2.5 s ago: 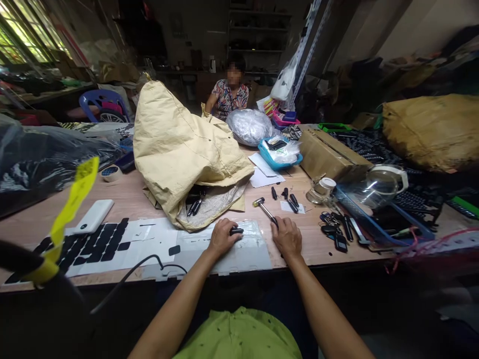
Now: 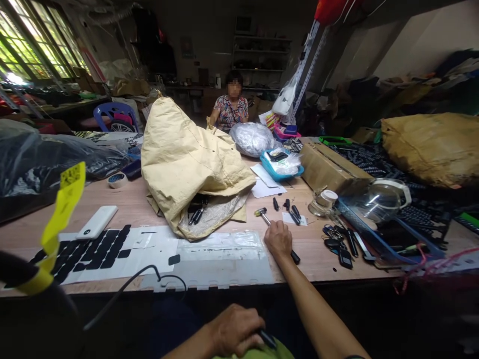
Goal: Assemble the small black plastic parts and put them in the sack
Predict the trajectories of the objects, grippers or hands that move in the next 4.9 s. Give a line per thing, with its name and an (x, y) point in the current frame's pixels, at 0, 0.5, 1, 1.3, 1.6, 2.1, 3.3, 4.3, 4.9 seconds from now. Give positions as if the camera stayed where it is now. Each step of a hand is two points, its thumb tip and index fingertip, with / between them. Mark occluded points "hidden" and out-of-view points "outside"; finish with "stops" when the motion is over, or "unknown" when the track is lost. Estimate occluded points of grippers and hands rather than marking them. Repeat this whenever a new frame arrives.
small mallet with black handle: (273, 229) (273, 229) (274, 230) (274, 230) (273, 230) (273, 230) (255, 252) (251, 254) (268, 232)
small black plastic part: hidden hidden hidden hidden hidden (211, 215) (237, 238) stops
right hand: (270, 226)/(269, 226) (270, 227)/(269, 226) (271, 227)/(271, 226) (272, 227)/(271, 226) (271, 227)/(270, 227) (270, 227)/(269, 226) (256, 256)/(248, 243) (253, 256)/(245, 244) (267, 233)/(261, 223)

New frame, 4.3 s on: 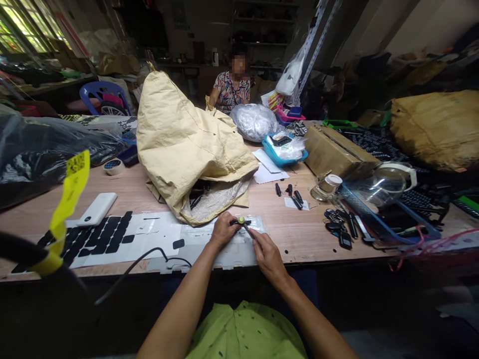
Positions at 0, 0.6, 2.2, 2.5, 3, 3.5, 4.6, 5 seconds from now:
small mallet with black handle: (253, 237) (269, 216) (272, 215) (271, 216) (271, 216) (270, 217) (275, 217) (274, 216)
small black plastic part: hidden hidden hidden hidden hidden (202, 222) (236, 222) (236, 223)
left hand: (239, 225)/(241, 223) (235, 223)/(237, 222) (243, 296)/(244, 290) (232, 241)/(231, 244) (207, 211)/(202, 207) (206, 214)/(206, 210) (234, 224)/(235, 221) (235, 226)/(237, 222)
right hand: (256, 240)/(247, 228) (269, 218)/(262, 208) (269, 214)/(267, 207) stops

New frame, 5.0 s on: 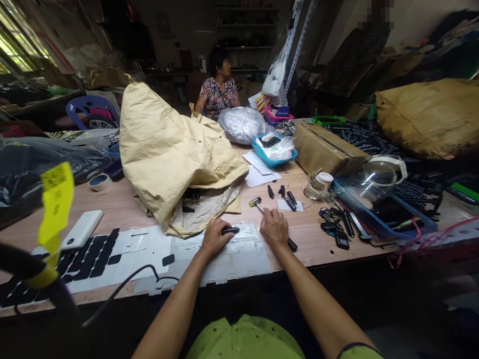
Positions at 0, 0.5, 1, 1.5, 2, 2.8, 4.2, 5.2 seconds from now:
small mallet with black handle: (269, 219) (268, 220) (267, 220) (267, 220) (266, 219) (266, 218) (246, 244) (270, 213)
right hand: (265, 217)/(263, 211) (264, 217)/(263, 211) (264, 217)/(262, 211) (264, 217)/(262, 211) (263, 217)/(261, 210) (263, 216)/(261, 211) (247, 244)/(237, 232) (264, 211)/(261, 204)

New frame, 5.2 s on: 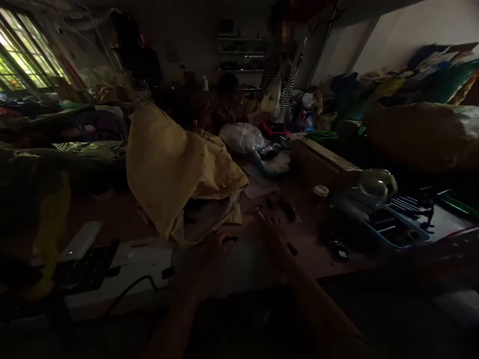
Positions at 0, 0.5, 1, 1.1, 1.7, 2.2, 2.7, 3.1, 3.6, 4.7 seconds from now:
small mallet with black handle: (270, 224) (270, 228) (271, 227) (271, 227) (269, 227) (269, 227) (269, 227) (269, 226) (269, 228) (245, 255)
small black plastic part: (231, 239) (246, 320) hidden hidden hidden hidden hidden hidden hidden hidden
small black plastic part: hidden hidden hidden hidden hidden (226, 230) (231, 246) (232, 243) stops
left hand: (231, 240)/(232, 240) (243, 325)/(245, 325) (243, 327)/(243, 328) (244, 333)/(243, 330) (189, 224)/(195, 218) (221, 234)/(226, 232) (227, 248)/(230, 236) (228, 246)/(231, 240) (227, 247)/(230, 241) (230, 244)/(233, 243)
right hand: (264, 223)/(261, 216) (265, 222)/(264, 220) (265, 222)/(264, 220) (265, 222)/(264, 220) (265, 222)/(263, 220) (264, 223)/(263, 220) (264, 223)/(262, 220) (264, 222)/(262, 219) (264, 222)/(263, 219) (247, 256)/(237, 244)

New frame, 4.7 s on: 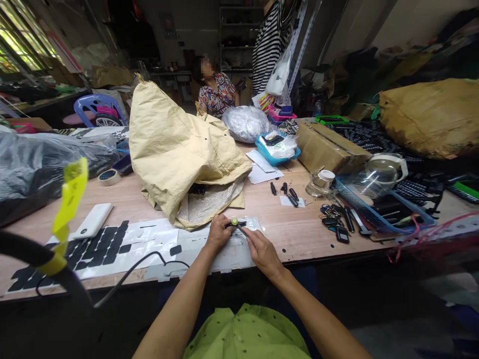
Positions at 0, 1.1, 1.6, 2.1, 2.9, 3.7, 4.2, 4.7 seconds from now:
small mallet with black handle: (248, 236) (272, 214) stops
small black plastic part: hidden hidden hidden hidden hidden (206, 194) (214, 199) (237, 228)
right hand: (250, 237)/(240, 227) (267, 209)/(265, 203) stops

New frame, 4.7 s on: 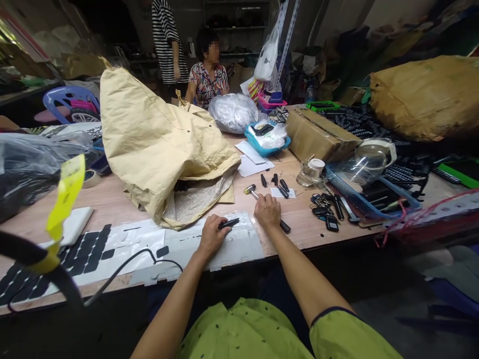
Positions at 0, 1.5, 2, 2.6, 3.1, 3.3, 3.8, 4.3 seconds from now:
small mallet with black handle: (264, 205) (265, 205) (261, 208) (240, 230) (250, 217) (259, 209) stops
small black plastic part: (229, 223) (230, 221) (230, 220) (230, 219) (230, 219) (230, 219) (231, 219) (223, 215)
right hand: (258, 201)/(258, 197) (259, 202)/(258, 198) (258, 207)/(252, 200) (243, 232)/(233, 222) (252, 217)/(243, 208) (258, 204)/(252, 197) (257, 202)/(254, 197) (257, 202)/(255, 199)

